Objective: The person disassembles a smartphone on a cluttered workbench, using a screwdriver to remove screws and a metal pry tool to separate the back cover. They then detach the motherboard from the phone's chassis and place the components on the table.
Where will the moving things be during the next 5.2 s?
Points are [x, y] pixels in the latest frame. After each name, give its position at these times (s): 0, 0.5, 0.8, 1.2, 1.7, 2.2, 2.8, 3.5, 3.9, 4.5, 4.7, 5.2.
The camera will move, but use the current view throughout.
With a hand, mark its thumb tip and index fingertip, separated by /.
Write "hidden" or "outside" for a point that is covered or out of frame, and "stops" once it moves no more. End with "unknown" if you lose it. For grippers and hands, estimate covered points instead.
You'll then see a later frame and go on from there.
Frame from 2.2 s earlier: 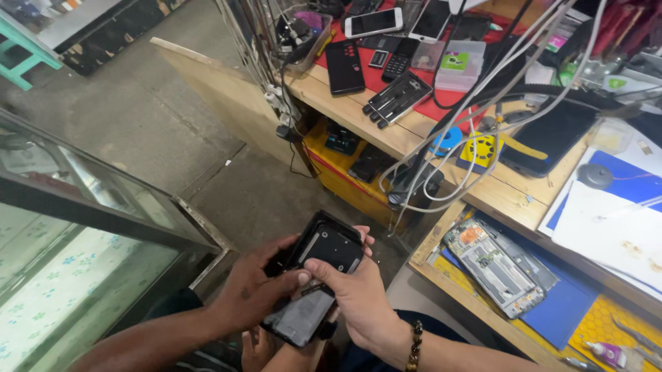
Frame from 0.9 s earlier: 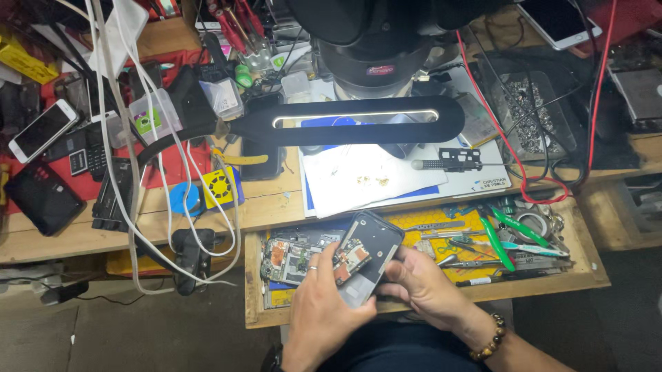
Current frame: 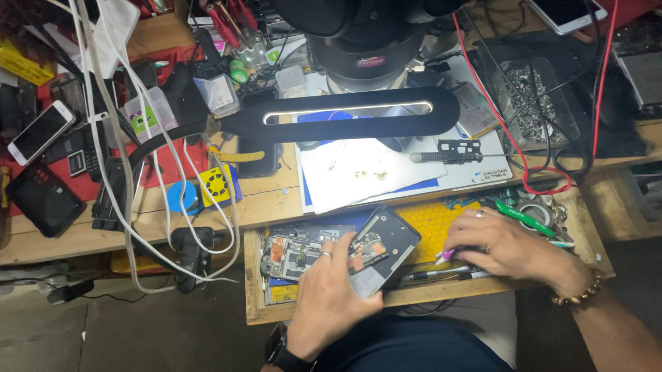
black phone screen assembly with grey metal back: [379, 253] [401, 244] [403, 243] [408, 245] [391, 256] [391, 256] [398, 249] stops
small circuit board with copper patches: [366, 251] [395, 238] [396, 235] [401, 234] [396, 240] [402, 230] [399, 208] [378, 203] [362, 215] [277, 202] [270, 203] [266, 203]
stripped silver phone frame with orange patch: [300, 258] [300, 258] [300, 258] [300, 258] [290, 260] [283, 262] [281, 249] stops
black smartphone in dark case: [258, 147] [258, 147] [258, 147] [258, 147] [258, 147] [258, 147] [258, 147] [258, 147] [258, 147] [258, 147] [258, 147] [237, 128]
small purple and white glue tube: [451, 253] [451, 260] [444, 260] [435, 261] [421, 261] [421, 261] [421, 261] [421, 261] [439, 249] [408, 239] stops
left hand: [378, 295]/[350, 231] [391, 284]/[376, 219] [395, 285]/[380, 215] [404, 278]/[382, 217] [393, 277]/[371, 221] [378, 298]/[368, 232] [383, 285]/[369, 232] [372, 223]/[369, 217] [342, 230]/[338, 222] [270, 218]/[261, 215] [261, 220]/[251, 218] [253, 220]/[243, 219]
right hand: [459, 260]/[446, 251] [459, 263]/[445, 252] [430, 261]/[446, 247] [425, 261]/[441, 232] [411, 250]/[400, 221] [412, 244]/[408, 224] [418, 212]/[406, 209] [407, 232]/[402, 218] [460, 245]/[453, 235] [347, 220]/[339, 206] [273, 163]/[281, 144] [257, 147]/[270, 142]

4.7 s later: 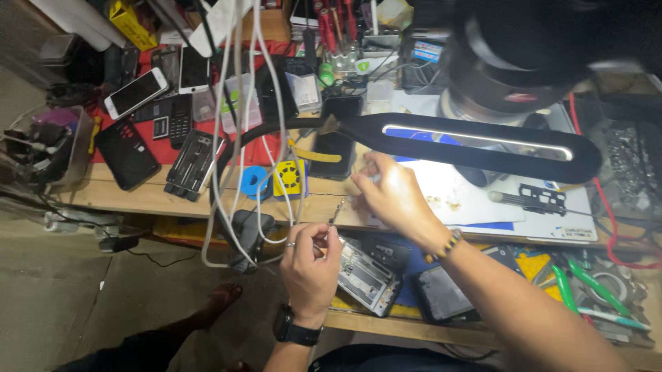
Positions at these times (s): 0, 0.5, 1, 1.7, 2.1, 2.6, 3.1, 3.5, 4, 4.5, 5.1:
opened phone with silver battery and green sticker: hidden hidden hidden hidden hidden hidden [455, 265] [409, 239] [398, 225] [388, 225] [397, 232]
small circuit board with copper patches: [336, 214] [330, 212] [330, 196] [325, 181] stops
black smartphone in dark case: [335, 145] [329, 132] [334, 92] [339, 94] stops
left hand: [333, 232]/[324, 227] [323, 229]/[315, 225] [322, 209]/[320, 213] [417, 280]/[409, 261] [454, 322]/[439, 260] [455, 316]/[446, 277] [411, 264]/[415, 263] [383, 246]/[387, 242] [390, 265]/[386, 243] [378, 266]/[376, 244] [388, 273]/[387, 250]
right hand: [356, 176]/[365, 159] [342, 155]/[355, 154] [336, 117]/[344, 102] [351, 146]/[345, 136] [483, 279]/[472, 258] [534, 332]/[535, 316] [493, 283]/[509, 248] [467, 233]/[465, 212] [434, 206]/[435, 183] [418, 200]/[418, 177] [422, 249]/[421, 234]

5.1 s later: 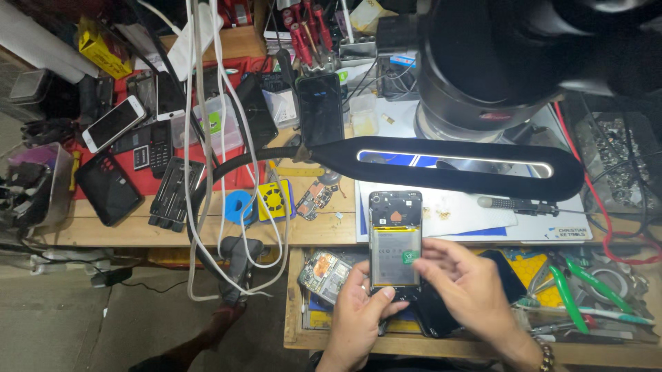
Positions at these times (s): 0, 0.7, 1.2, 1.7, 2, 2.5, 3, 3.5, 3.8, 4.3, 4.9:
black phone screen assembly with grey metal back: [465, 295] [465, 295] [465, 295] [465, 295] [465, 295] [452, 303] [459, 283] [454, 279] stops
opened phone with silver battery and green sticker: [395, 246] [387, 259] [386, 263] stops
small purple and white glue tube: [511, 330] [511, 330] [511, 330] [511, 330] [511, 330] [511, 330] [511, 330] [511, 337] [501, 316] [457, 316] [457, 316]
left hand: [391, 291]/[387, 265] [379, 251]/[386, 237] [378, 252]/[383, 237] [378, 254]/[384, 236] [377, 253]/[383, 237] [379, 251]/[386, 237] [378, 253]/[385, 236] [377, 251]/[384, 235] stops
right hand: [422, 263]/[419, 246] [404, 275]/[397, 255] [601, 210]/[603, 198] [575, 319]/[571, 307] [630, 303]/[624, 290] [480, 330]/[462, 279] [518, 308]/[517, 287] [538, 346]/[536, 329] [529, 326]/[527, 312] [642, 319]/[640, 309] [589, 346]/[582, 326]

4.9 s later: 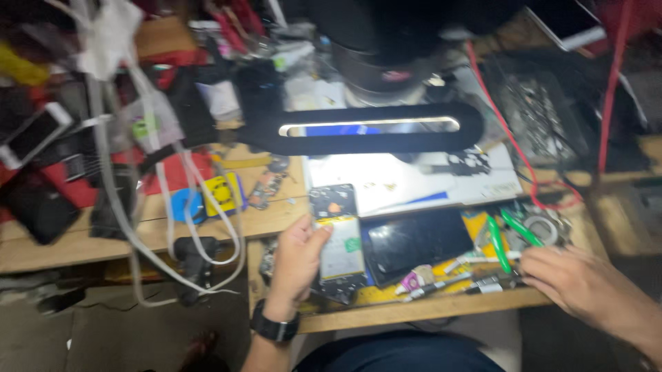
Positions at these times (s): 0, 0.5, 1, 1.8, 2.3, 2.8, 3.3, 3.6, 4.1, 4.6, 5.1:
silver precision screwdriver with red cap: [507, 281] [509, 278] [457, 229] [369, 207] [348, 203] [350, 207] [348, 207] [349, 209] [423, 187] [438, 201] [450, 208]
right hand: [528, 287]/[521, 271] [536, 281]/[528, 262] [484, 229]/[483, 208] [350, 219]/[357, 203] [345, 217]/[347, 210] [349, 222]/[341, 212] [348, 226]/[340, 213] [342, 223]/[337, 209] [419, 189]/[417, 182] [438, 208]/[429, 188] [429, 217]/[403, 184]

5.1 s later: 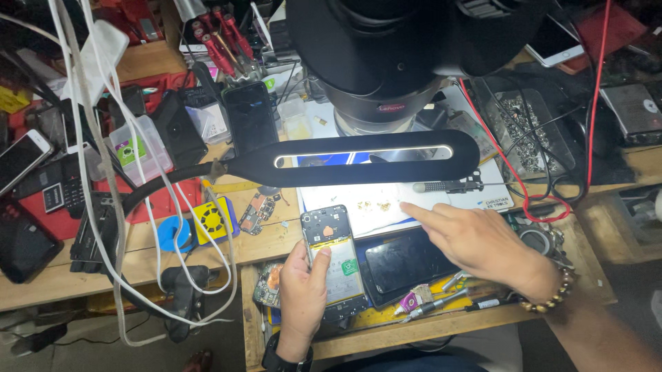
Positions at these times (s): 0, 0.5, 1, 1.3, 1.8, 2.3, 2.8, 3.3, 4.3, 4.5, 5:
silver precision screwdriver with red cap: [450, 225] [409, 204] [520, 164] [590, 139] [382, 243] [356, 239] [335, 233] hidden hidden [356, 233] [480, 215]
right hand: [429, 235]/[402, 202] [396, 203]/[399, 199] [466, 203]/[470, 201] [575, 131]/[580, 129] [380, 259]/[376, 240] [358, 260]/[351, 246] [345, 250]/[333, 238] [347, 244]/[325, 237] [344, 247]/[331, 234] [360, 243]/[344, 229] [463, 221]/[463, 211]

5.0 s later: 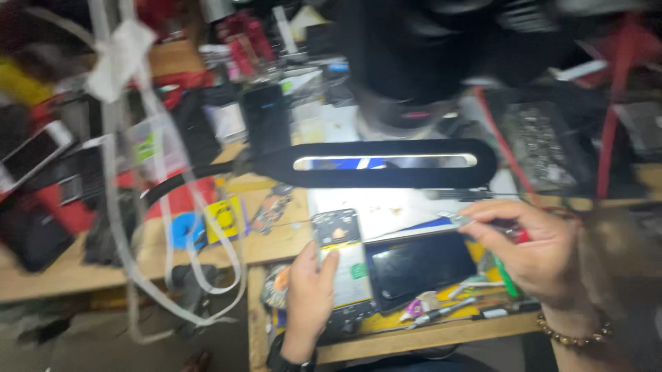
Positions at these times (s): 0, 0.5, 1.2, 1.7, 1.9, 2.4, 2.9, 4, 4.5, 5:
silver precision screwdriver with red cap: [494, 226] [612, 196] [376, 246] [336, 245] hidden hidden hidden [613, 208] [643, 192] [385, 237]
right hand: [476, 231]/[477, 222] [613, 199]/[618, 196] [369, 254]/[364, 239] [338, 257]/[331, 244] [337, 265]/[332, 253] [326, 251]/[324, 241] [335, 256]/[322, 248] [605, 206]/[609, 203] [649, 199]/[655, 199] [382, 245]/[381, 234]

